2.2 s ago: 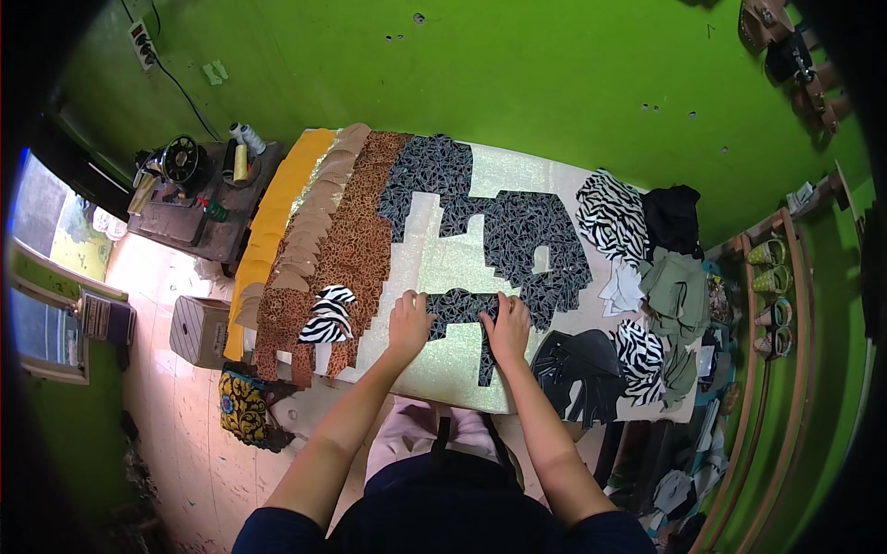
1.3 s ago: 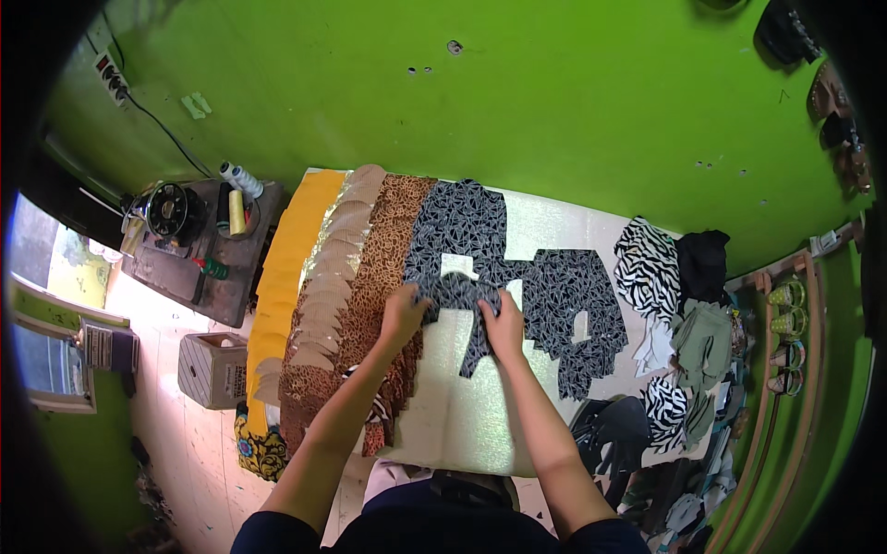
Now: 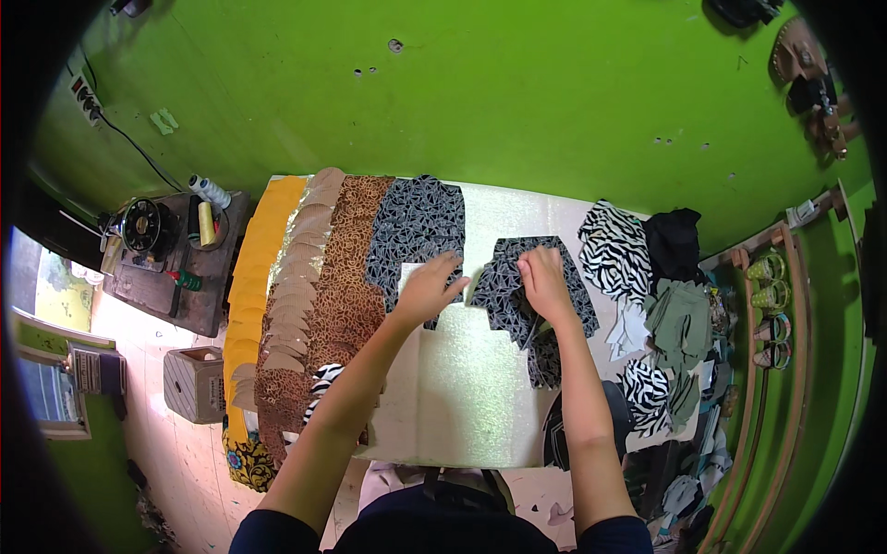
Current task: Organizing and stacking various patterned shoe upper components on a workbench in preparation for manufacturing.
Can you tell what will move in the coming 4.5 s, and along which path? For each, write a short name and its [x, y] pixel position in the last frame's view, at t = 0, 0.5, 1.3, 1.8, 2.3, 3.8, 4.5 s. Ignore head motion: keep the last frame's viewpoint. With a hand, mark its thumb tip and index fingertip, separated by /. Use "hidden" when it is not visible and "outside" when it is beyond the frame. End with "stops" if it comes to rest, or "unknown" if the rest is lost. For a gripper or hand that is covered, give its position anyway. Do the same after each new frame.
black floral U-shaped shoe upper: [521, 287] [486, 317] [475, 353] [475, 353] [475, 353] [482, 363] [482, 360]
small black floral fabric piece: [545, 360] [545, 360] [545, 360] [551, 357] [556, 361] [484, 356] [483, 353]
left hand: [465, 282]/[457, 260] [453, 320]/[448, 317] [512, 372]/[510, 349] [522, 375]/[521, 354] [533, 359]/[527, 351] [453, 365]/[447, 339] [454, 369]/[448, 358]
right hand: [521, 263]/[524, 261] [524, 329]/[526, 305] [542, 350]/[548, 326] [547, 349]/[557, 326] [565, 339]/[571, 331] [479, 383]/[483, 358] [500, 368]/[517, 354]

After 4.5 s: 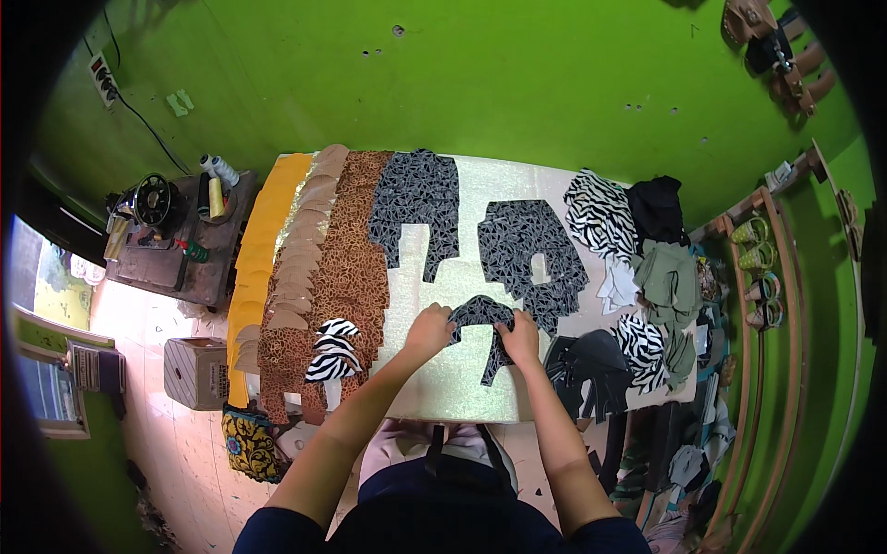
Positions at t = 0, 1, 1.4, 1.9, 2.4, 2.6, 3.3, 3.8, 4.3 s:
black floral U-shaped shoe upper: [480, 314] [416, 232] stops
small black floral fabric piece: [480, 306] [416, 224] stops
black floral U-shaped shoe upper: hidden [525, 235] [525, 235] [518, 232] [497, 237] [477, 279] [471, 316] [462, 317] [452, 327]
small black floral fabric piece: [552, 302] [552, 302] [552, 302] [552, 302] [552, 302] [552, 302] [543, 304] [544, 311] [521, 309]
left hand: [453, 327]/[446, 317] [392, 240]/[392, 237] [479, 253]/[474, 240] [485, 247]/[474, 217] [460, 251]/[451, 229] [437, 292]/[430, 274] [474, 322]/[471, 311] [506, 320]/[502, 308] [504, 311]/[501, 297]
right hand: [497, 327]/[513, 314] [452, 246]/[451, 239] [524, 245]/[532, 221] [531, 233]/[543, 209] [524, 250]/[531, 227] [506, 288]/[509, 275] [534, 301]/[564, 282] [553, 293]/[552, 289] [532, 291]/[535, 284]

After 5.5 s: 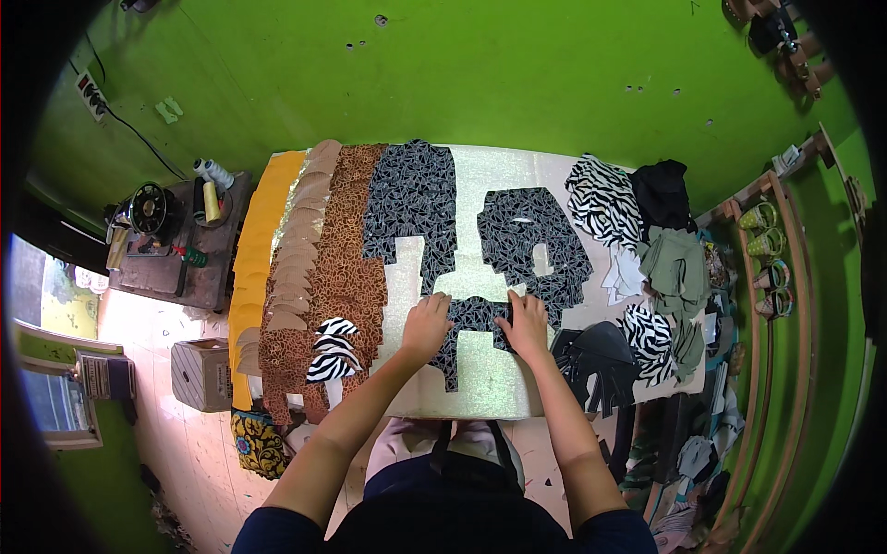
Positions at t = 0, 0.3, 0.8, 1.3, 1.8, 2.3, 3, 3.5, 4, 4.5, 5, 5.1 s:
black floral U-shaped shoe upper: [473, 320] [471, 320] [439, 287] [404, 246] stops
small black floral fabric piece: [475, 309] [471, 310] [438, 274] [403, 237] [410, 235] stops
black floral U-shaped shoe upper: hidden hidden hidden [526, 234] [523, 235] [521, 205] [491, 247] [489, 324] stops
small black floral fabric piece: [557, 294] [557, 294] [557, 294] [557, 294] [557, 294] [557, 294] [557, 294] [557, 294] [541, 298] [542, 270] [488, 305] [484, 310]
left hand: [449, 323]/[449, 295] [450, 324]/[443, 296] [416, 296]/[408, 285] [385, 255]/[375, 241] [469, 239]/[460, 228] [487, 223]/[477, 214] [442, 249]/[435, 243] [446, 311]/[433, 288] [517, 307]/[504, 286] [514, 271]/[508, 256] [457, 310]/[453, 295] [457, 316]/[453, 302]
right hand: [498, 321]/[513, 293] [499, 322]/[508, 309] [467, 284]/[479, 268] [434, 250]/[446, 228] [526, 225]/[536, 213] [535, 217]/[546, 209] [521, 256]/[523, 240] [525, 315]/[534, 298] [535, 293]/[553, 281] [552, 261]/[553, 262] [500, 317]/[506, 310] [498, 321]/[504, 313]

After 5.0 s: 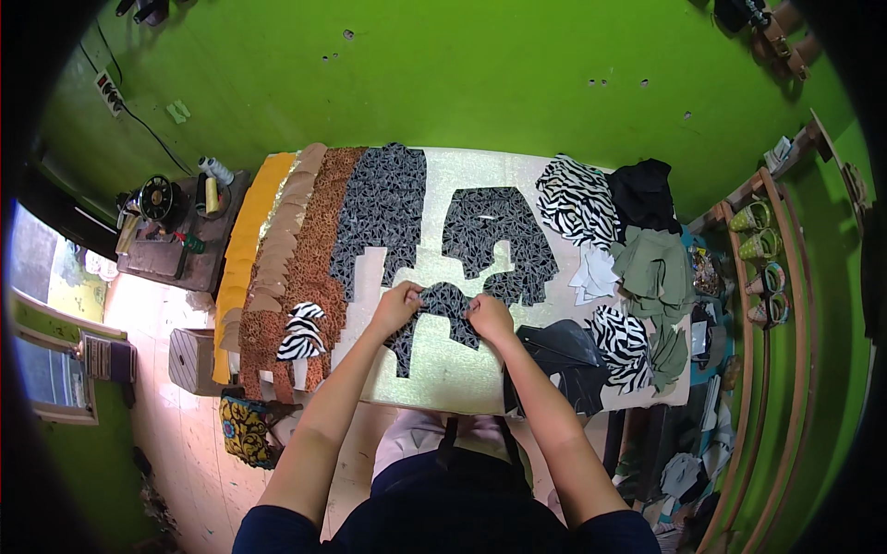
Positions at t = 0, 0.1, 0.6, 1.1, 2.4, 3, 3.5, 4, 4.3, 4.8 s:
black floral U-shaped shoe upper: [432, 307] [432, 307] [428, 307] [427, 307] [358, 253] [368, 252] stops
small black floral fabric piece: [445, 298] [442, 303] [444, 301] [442, 300] [365, 245] stops
black floral U-shaped shoe upper: hidden hidden hidden [485, 225] [485, 225] [485, 225] [480, 194] [447, 250] [433, 305] [428, 314]
small black floral fabric piece: [514, 287] [514, 287] [514, 287] [514, 287] [514, 287] [514, 287] [514, 287] [514, 287] [514, 287] [497, 299]
left hand: [421, 304]/[419, 290] [420, 309]/[418, 296] [423, 310]/[425, 295] [418, 314]/[411, 287] [345, 264]/[330, 242] [454, 242]/[446, 226] [451, 220]/[436, 205] [414, 257]/[407, 249] [408, 307]/[404, 300] [444, 309]/[438, 289]
right hand: [464, 313]/[472, 307] [462, 317]/[470, 310] [465, 321]/[478, 313] [470, 322]/[489, 308] [400, 261]/[403, 256] [501, 229]/[522, 215] [505, 205]/[508, 201] [476, 255]/[483, 241] [466, 307]/[475, 293] [512, 298]/[502, 273]

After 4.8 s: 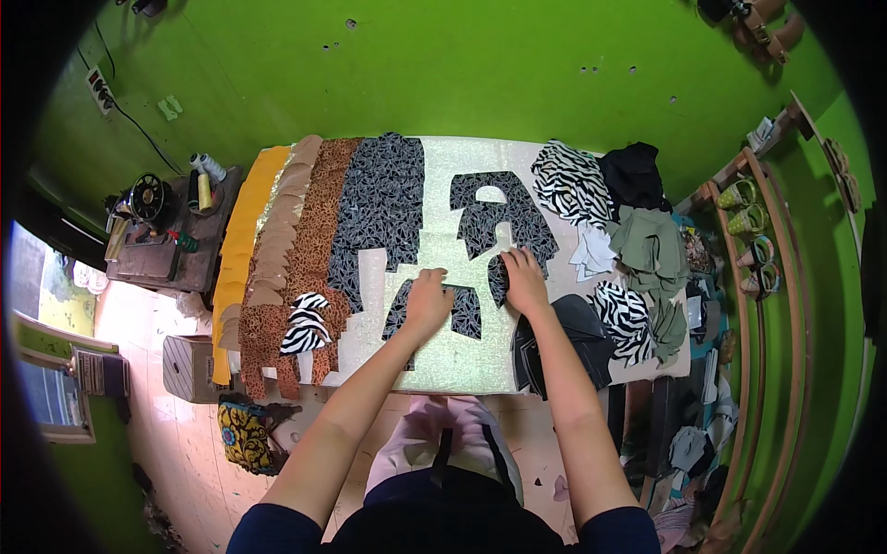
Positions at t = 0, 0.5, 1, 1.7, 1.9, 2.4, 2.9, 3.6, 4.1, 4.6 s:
black floral U-shaped shoe upper: [435, 295] [431, 298] [431, 298] [431, 298] [436, 303] [438, 303] [433, 304] [369, 258] stops
small black floral fabric piece: [502, 277] [505, 281] [486, 239] [439, 293] [443, 293] [442, 293] [439, 295] [370, 248] stops
left hand: [449, 291]/[441, 272] [498, 283]/[478, 261] [466, 255]/[459, 251] [417, 306]/[416, 287] [418, 305]/[419, 288] [413, 308]/[412, 289] [412, 315]/[408, 302] [352, 270]/[341, 254] [410, 251]/[413, 241] [459, 207]/[441, 191]
right hand: [514, 278]/[503, 254] [519, 266]/[511, 257] [510, 252]/[509, 242] [465, 313]/[473, 307] [467, 314]/[475, 307] [469, 315]/[488, 293] [470, 315]/[481, 303] [407, 262]/[412, 240] [460, 239]/[468, 220] [505, 210]/[524, 192]

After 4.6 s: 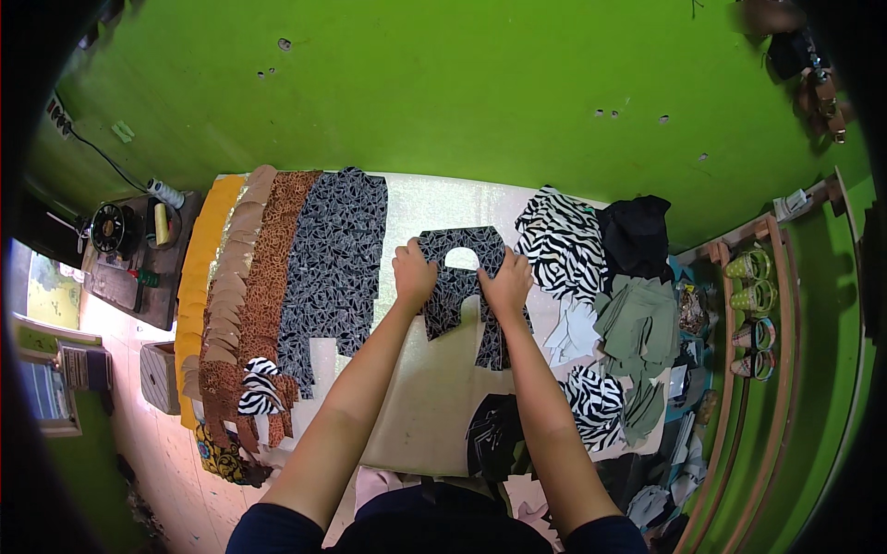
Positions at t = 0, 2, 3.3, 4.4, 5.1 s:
black floral U-shaped shoe upper: [460, 238] [422, 396] stops
zebra-print fabric piece: hidden [581, 379] [614, 364] [530, 336] [465, 350]
zebra-print fabric piece: hidden hidden [617, 360] hidden [535, 342]
zebra-print fabric piece: hidden hidden [610, 364] hidden [472, 362]
left hand: [429, 262]/[409, 241] [552, 422]/[562, 407] [574, 401]/[576, 390] [503, 336]/[488, 322] [461, 360]/[460, 327]
right hand: [482, 269]/[507, 249] [587, 386]/[613, 373] [621, 367]/[622, 356] [533, 338]/[540, 325] [471, 334]/[481, 307]

